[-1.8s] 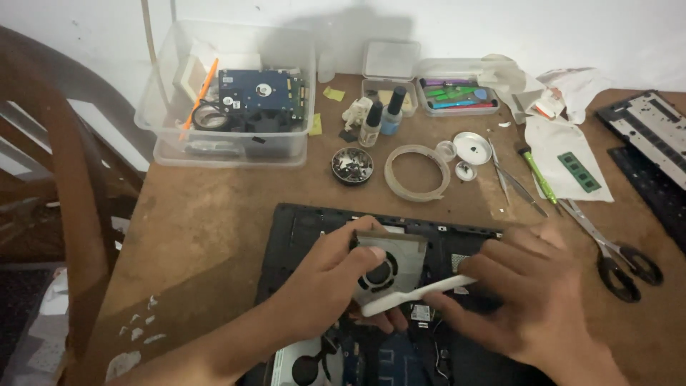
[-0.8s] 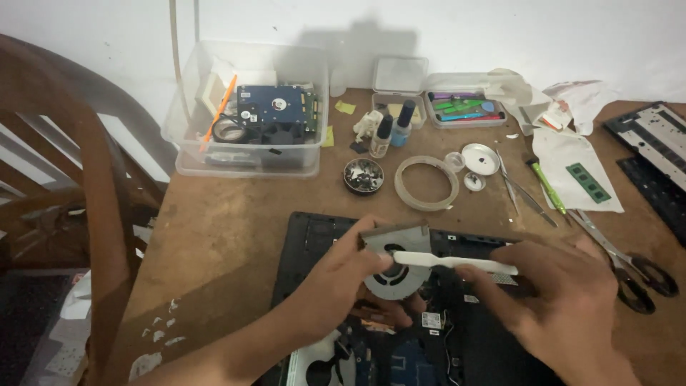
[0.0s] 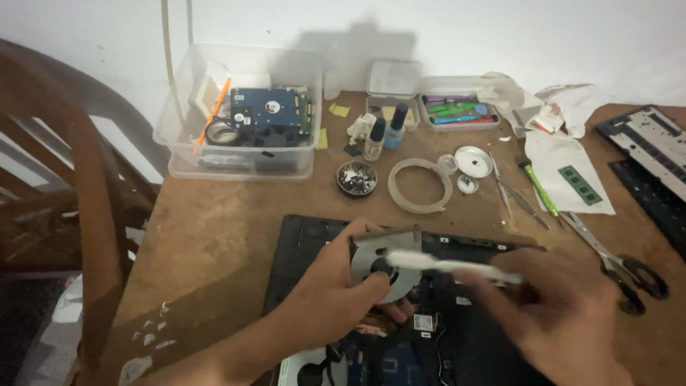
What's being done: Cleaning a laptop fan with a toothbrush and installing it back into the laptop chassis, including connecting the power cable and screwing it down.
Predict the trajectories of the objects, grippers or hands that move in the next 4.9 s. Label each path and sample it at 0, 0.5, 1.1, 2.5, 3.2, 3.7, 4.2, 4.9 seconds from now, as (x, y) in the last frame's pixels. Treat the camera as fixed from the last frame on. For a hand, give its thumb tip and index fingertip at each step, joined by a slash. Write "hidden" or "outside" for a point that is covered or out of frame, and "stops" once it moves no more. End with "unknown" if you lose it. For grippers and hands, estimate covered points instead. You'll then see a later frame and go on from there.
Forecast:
silver laptop cooling fan: (386, 265) (410, 287) (410, 281) (384, 247) (372, 244) (369, 240) (363, 239) (393, 264)
white toothbrush: (454, 267) (530, 255) (549, 252) (430, 265) (413, 292) (404, 294) (403, 307) (462, 277)
left hand: (384, 278)/(391, 250) (393, 308)/(417, 273) (396, 302)/(419, 261) (365, 272)/(376, 204) (350, 268)/(359, 198) (358, 264)/(356, 194) (352, 273)/(354, 193) (383, 284)/(398, 217)
right hand: (459, 274)/(488, 285) (551, 250)/(560, 265) (559, 252)/(595, 264) (441, 328)/(441, 264) (423, 357)/(416, 280) (418, 369)/(410, 288) (444, 383)/(407, 310) (512, 295)/(496, 263)

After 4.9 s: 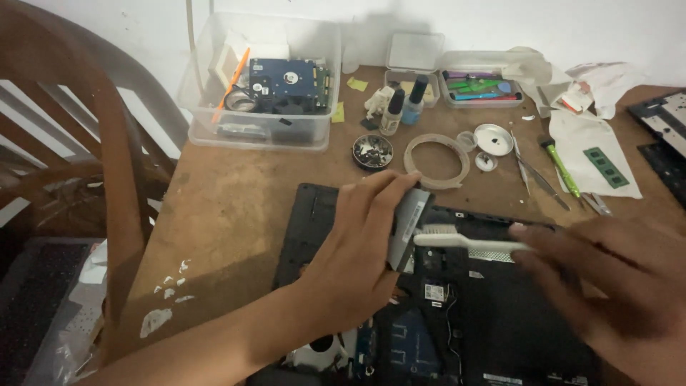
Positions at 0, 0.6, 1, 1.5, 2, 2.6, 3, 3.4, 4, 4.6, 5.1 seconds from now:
silver laptop cooling fan: (407, 227) (405, 231) (408, 240) (394, 223) (395, 229) (387, 218) (394, 223) (395, 226) (391, 223) (393, 224) (399, 214)
white toothbrush: (477, 243) (539, 193) (551, 179) (484, 255) (492, 234) (487, 217) (464, 240) (457, 244) (466, 254) (497, 236) (618, 168)
left hand: (397, 247)/(416, 179) (397, 249)/(422, 181) (406, 250)/(428, 190) (411, 248)/(417, 183) (404, 247)/(427, 193) (396, 231)/(411, 183) (403, 248)/(429, 198) (405, 250)/(432, 201) (396, 240)/(432, 200) (400, 227)/(429, 216) (411, 223)/(415, 205)
right hand: (528, 261)/(514, 229) (580, 221)/(575, 206) (576, 201)/(578, 208) (511, 258)/(526, 255) (507, 239)/(524, 246) (497, 221)/(528, 236) (485, 243)/(506, 243) (471, 249)/(497, 250) (483, 257)/(513, 252) (512, 239)/(538, 234) (577, 212)/(580, 214)

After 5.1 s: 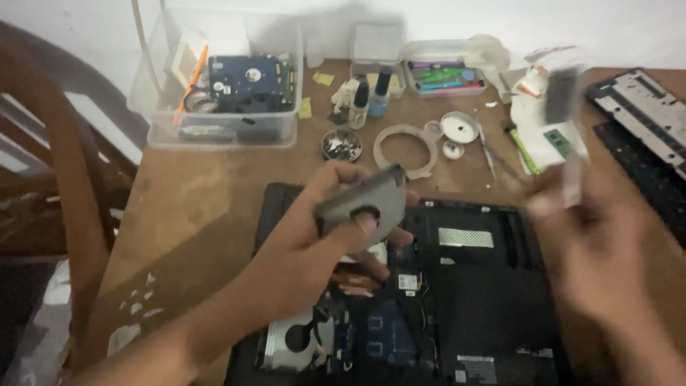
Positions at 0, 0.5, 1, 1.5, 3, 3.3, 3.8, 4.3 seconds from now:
silver laptop cooling fan: (362, 209) (307, 249) (230, 275) (228, 328) (261, 311) (258, 314) (237, 315) (216, 316)
white toothbrush: (571, 150) (541, 159) (498, 183) stops
left hand: (374, 217)/(378, 199) (315, 282)/(350, 219) (239, 285)/(272, 254) (199, 342)/(211, 353) (212, 337)/(248, 320) (245, 375)/(243, 321) (285, 378)/(288, 324) (347, 338)/(321, 341)
right hand: (537, 195)/(540, 196) (560, 179)/(570, 187) (482, 230)/(472, 209) (321, 315)/(309, 309) (354, 334)/(345, 330) (365, 341)/(339, 327) (374, 350)/(340, 329) (369, 340)/(350, 324)

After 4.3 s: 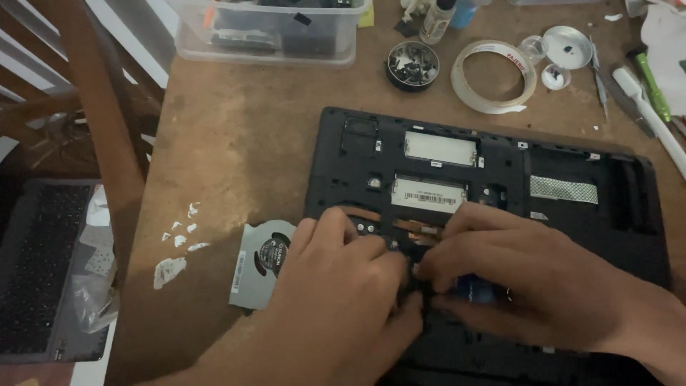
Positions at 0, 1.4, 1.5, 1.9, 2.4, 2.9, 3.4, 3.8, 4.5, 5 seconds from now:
left hand: (416, 297)/(383, 297) (410, 296)/(401, 281) (406, 296)/(398, 289) (406, 304)/(405, 292) (406, 303)/(395, 302) (410, 301)/(399, 305) (408, 302)/(398, 303) (414, 304)/(400, 303) (412, 309)/(411, 283) (412, 306)/(405, 293)
right hand: (446, 304)/(423, 283) (434, 289)/(431, 289) (433, 294)/(423, 289) (433, 293)/(420, 287) (430, 295)/(418, 289) (432, 298)/(415, 293) (434, 296)/(420, 290) (434, 300)/(413, 289) (486, 351)/(452, 312) (438, 338)/(448, 335)

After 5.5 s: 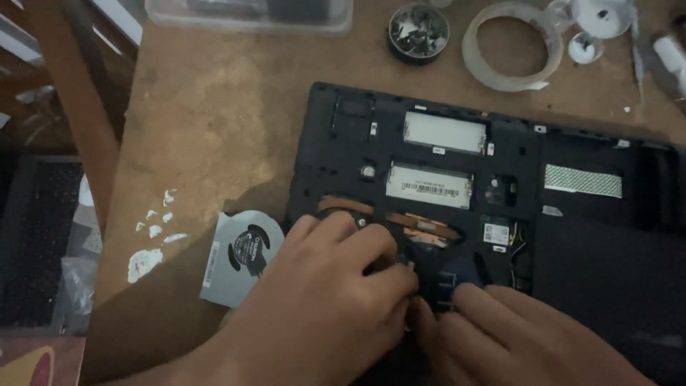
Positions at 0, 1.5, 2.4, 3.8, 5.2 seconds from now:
left hand: (405, 299)/(389, 300) (413, 284)/(415, 291) (381, 309)/(408, 292) (359, 321)/(383, 303) (411, 314)/(388, 342)
right hand: (421, 331)/(457, 362) (428, 309)/(429, 321) (463, 329)/(428, 294) (424, 333)/(395, 317) (406, 327)/(406, 332)

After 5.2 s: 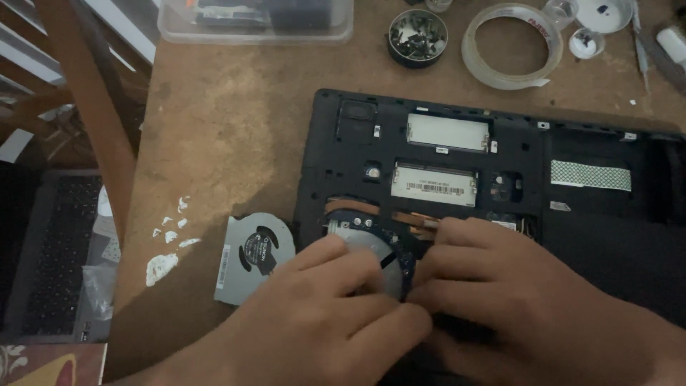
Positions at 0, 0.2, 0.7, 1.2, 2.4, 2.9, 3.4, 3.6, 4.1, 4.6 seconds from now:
left hand: (413, 305)/(392, 334) (398, 312)/(396, 319) (393, 326)/(366, 312) (396, 325)/(368, 315) (394, 303)/(362, 330) (399, 310)/(371, 328) (393, 307)/(371, 328) (397, 303)/(364, 330) (390, 337)/(371, 330) (399, 335)/(395, 341)
right hand: (410, 319)/(410, 325) (414, 309)/(428, 320) (399, 323)/(394, 328) (400, 316)/(405, 318) (407, 322)/(405, 330) (406, 321)/(416, 332) (400, 316)/(433, 328) (402, 315)/(408, 331) (418, 346)/(403, 342) outside/(412, 339)

